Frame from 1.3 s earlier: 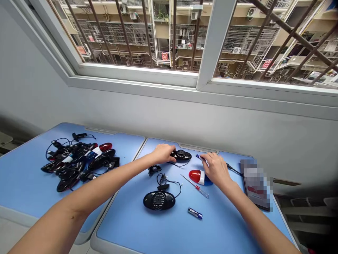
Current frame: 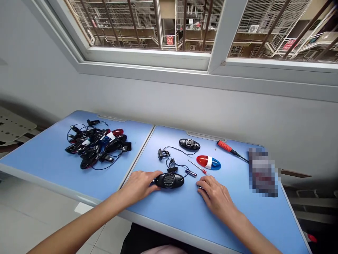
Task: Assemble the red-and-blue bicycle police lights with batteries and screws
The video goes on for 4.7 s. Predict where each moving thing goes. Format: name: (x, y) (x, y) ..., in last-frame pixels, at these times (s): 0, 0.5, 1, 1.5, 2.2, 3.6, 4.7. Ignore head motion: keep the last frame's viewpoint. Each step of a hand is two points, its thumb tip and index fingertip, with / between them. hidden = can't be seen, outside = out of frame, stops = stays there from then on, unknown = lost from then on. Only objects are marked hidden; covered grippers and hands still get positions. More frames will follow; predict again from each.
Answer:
black oval bicycle light with grille: (169, 181) (158, 180) (161, 183) (162, 187) stops
black ring mounting clamp: hidden hidden (141, 178) (138, 175) (180, 178) (239, 157) (219, 165)
blue AA battery: (201, 188) (209, 184) (210, 182) hidden hidden (215, 189) (215, 189)
black wired switch button: (163, 153) (163, 153) (163, 153) (163, 153) (163, 153) (166, 154) (201, 156)
left hand: (157, 189)/(162, 174) (151, 183)/(156, 179) (145, 188)/(153, 178) (141, 164)/(150, 170) (178, 190)/(191, 164) (169, 161)/(170, 153) (191, 165)/(200, 155)
right hand: (200, 189)/(197, 186) (206, 181)/(202, 178) (204, 178)/(203, 171) (203, 168)/(200, 163) (185, 184)/(179, 178) (243, 160)/(240, 157) (218, 169)/(217, 167)

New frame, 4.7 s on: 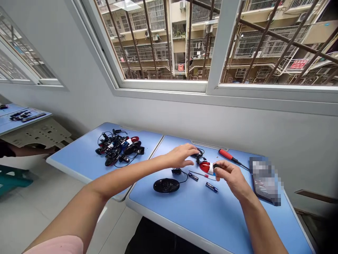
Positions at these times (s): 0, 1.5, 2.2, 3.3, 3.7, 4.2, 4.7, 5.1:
black oval bicycle light with grille: (166, 186) (173, 180) (164, 180) stops
black ring mounting clamp: (216, 167) (190, 185) (194, 184) (191, 187) (190, 184) (188, 178) (186, 177) (185, 176)
left hand: (192, 166)/(200, 158) (171, 190)/(176, 171) (189, 187)/(196, 183) (188, 187)/(191, 185) (186, 183)/(189, 181) (185, 179)/(186, 176) (185, 182)/(190, 175) (183, 178)/(187, 174)
right hand: (214, 168)/(213, 167) (187, 188)/(189, 187) (193, 176)/(188, 180) (189, 188)/(186, 182) (189, 180)/(188, 180) (195, 178)/(193, 176) stops

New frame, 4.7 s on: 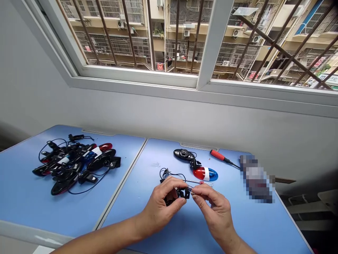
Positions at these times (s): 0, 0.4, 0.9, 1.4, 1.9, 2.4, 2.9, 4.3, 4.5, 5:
left hand: (182, 199)/(188, 189) (179, 194)/(185, 189) (186, 198)/(184, 196) (187, 193)/(184, 187) (188, 196)/(183, 192) (187, 197)/(183, 194) (185, 193)/(181, 190) (189, 194)/(183, 190) (189, 193)/(182, 190) (185, 188)/(181, 186)
right hand: (194, 194)/(191, 193) (194, 194)/(190, 194) (194, 192)/(191, 192) (201, 195)/(192, 194) (198, 198)/(189, 197) (198, 196)/(185, 195) (189, 200)/(181, 192) (185, 201)/(180, 192) (183, 203)/(178, 194) (189, 197)/(186, 184)

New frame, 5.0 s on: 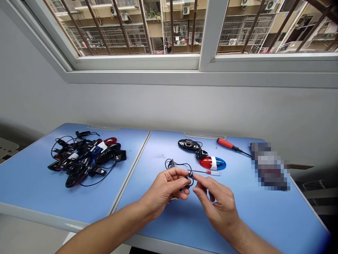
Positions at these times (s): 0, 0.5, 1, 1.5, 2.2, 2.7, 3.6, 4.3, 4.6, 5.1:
black oval bicycle light with grille: (165, 190) (165, 190) (165, 190) (165, 190) (165, 190) (171, 193) (171, 191) stops
black ring mounting clamp: (189, 181) (188, 187) (185, 192) (187, 194) (177, 175) (172, 180) stops
left hand: (191, 179)/(187, 176) (194, 187)/(191, 183) (189, 187)/(188, 186) (192, 190)/(189, 188) (181, 181)/(178, 180) (172, 184)/(167, 188) (169, 184)/(166, 187) (168, 182)/(164, 185) stops
right hand: (197, 188)/(192, 175) (194, 191)/(187, 179) (197, 196)/(194, 188) (193, 194)/(188, 191) (194, 180)/(191, 173) (185, 188)/(181, 184) (179, 192)/(177, 187) stops

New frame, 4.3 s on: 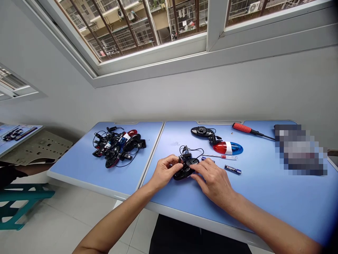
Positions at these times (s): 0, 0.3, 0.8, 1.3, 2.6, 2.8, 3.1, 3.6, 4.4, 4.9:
black oval bicycle light with grille: (185, 171) (185, 171) (185, 170) (184, 173) (176, 175) (175, 175) (177, 172) (180, 170) stops
black ring mounting clamp: (185, 163) (185, 163) (185, 163) (185, 163) (180, 158) (180, 158) (187, 158) (186, 160) (187, 164) (185, 160)
left hand: (183, 164)/(180, 167) (183, 164)/(180, 167) (184, 164)/(179, 168) (183, 163)/(178, 168) (179, 160)/(182, 160) (179, 160)/(183, 162) (180, 175)/(182, 159) (181, 178)/(184, 162) stops
right hand: (194, 173)/(191, 168) (194, 173)/(191, 168) (194, 173)/(191, 168) (194, 172)/(189, 165) (185, 159)/(185, 161) (184, 160)/(186, 164) (188, 161)/(187, 161) (188, 162)/(189, 165) (188, 166)/(191, 173) (189, 161)/(193, 167)

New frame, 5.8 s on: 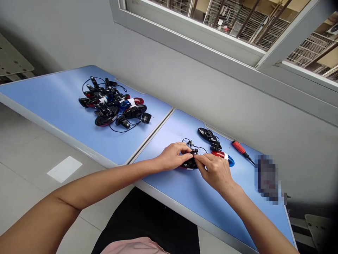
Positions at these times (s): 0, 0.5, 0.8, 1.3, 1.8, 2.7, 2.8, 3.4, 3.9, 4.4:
left hand: (191, 154)/(192, 158) (192, 153)/(192, 158) (191, 156)/(193, 159) (193, 155)/(196, 158) (193, 155)/(193, 160) (183, 169)/(193, 157) stops
right hand: (198, 157)/(195, 157) (199, 157)/(195, 157) (199, 157)/(197, 162) (200, 156)/(201, 163) (195, 156)/(196, 158) (200, 159)/(198, 161) (200, 158)/(197, 161) (203, 157)/(197, 160) (201, 158)/(197, 160) (203, 159)/(197, 162)

